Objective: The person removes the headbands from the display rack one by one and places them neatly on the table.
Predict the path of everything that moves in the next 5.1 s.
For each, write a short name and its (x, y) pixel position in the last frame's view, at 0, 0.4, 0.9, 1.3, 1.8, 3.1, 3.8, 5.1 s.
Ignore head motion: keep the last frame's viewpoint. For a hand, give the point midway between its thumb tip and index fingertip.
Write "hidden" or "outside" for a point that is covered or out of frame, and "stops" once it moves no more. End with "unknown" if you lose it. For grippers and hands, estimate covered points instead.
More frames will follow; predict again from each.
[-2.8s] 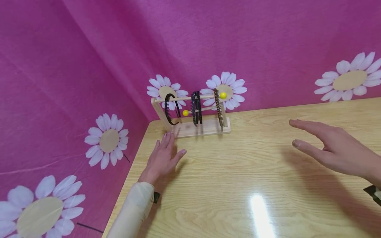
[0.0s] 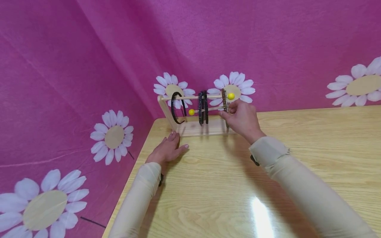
brown toothed headband: (225, 106) (225, 105) (224, 104) (225, 101) (224, 97) (226, 88) (211, 123) (213, 149)
right hand: (225, 111) (226, 110) (226, 109) (227, 105) (229, 100) (241, 88) (230, 111) (225, 134)

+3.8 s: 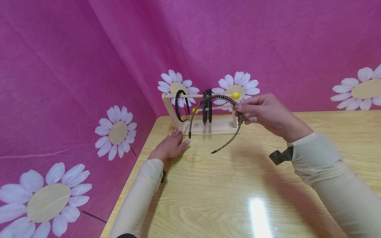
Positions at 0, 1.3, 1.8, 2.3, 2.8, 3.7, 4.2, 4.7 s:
brown toothed headband: (216, 121) (216, 148) (214, 150) stops
right hand: (235, 110) (228, 134) (227, 136) (226, 138) (226, 138) (225, 139) (225, 137) (223, 133)

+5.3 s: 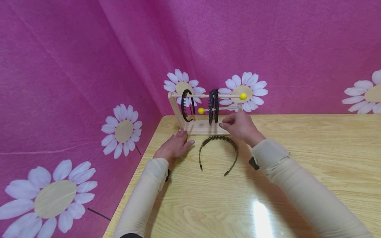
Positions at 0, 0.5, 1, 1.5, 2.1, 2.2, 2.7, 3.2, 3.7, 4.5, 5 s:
black toothed headband: (217, 106) (217, 106) (217, 106) (217, 106) (219, 103) (220, 103) (221, 99) (223, 94) (224, 93) (226, 85) (229, 81)
right hand: (222, 124) (216, 118) (216, 118) (216, 118) (220, 115) (221, 115) (223, 112) (224, 109) (224, 106) (229, 99) (233, 95)

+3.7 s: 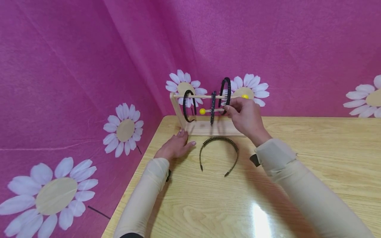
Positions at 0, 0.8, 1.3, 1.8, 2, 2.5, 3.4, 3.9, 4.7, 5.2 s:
black toothed headband: (226, 95) (228, 86) (231, 82) (237, 81) (240, 83) (248, 92) (257, 116) (260, 137) (261, 150) (260, 153)
right hand: (226, 107) (231, 100) (235, 96) (243, 95) (249, 96) (263, 101) (277, 114) (278, 130) (277, 142) (275, 143)

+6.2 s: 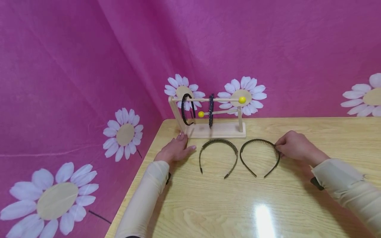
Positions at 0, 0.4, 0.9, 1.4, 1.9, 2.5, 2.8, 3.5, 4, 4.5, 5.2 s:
black studded headband: (211, 110) (211, 110) (211, 110) (211, 110) (211, 110) (211, 110) (211, 110) (212, 110) (212, 110) (214, 106) (214, 100)
right hand: (274, 147) (274, 147) (262, 136) (242, 130) (229, 124) (217, 121) (212, 121) (211, 121) (214, 120) (216, 116) (217, 112)

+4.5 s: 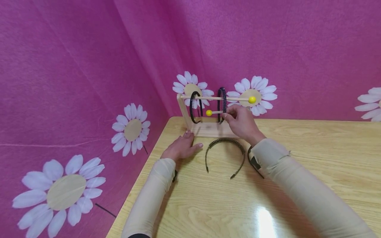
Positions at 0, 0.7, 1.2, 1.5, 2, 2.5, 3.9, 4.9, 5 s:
black studded headband: (222, 105) (223, 99) (223, 95) (223, 93) (224, 88) (225, 84) (230, 79) (256, 87) (257, 87)
right hand: (225, 115) (226, 112) (227, 109) (227, 107) (227, 104) (228, 101) (235, 98) (261, 103) (263, 103)

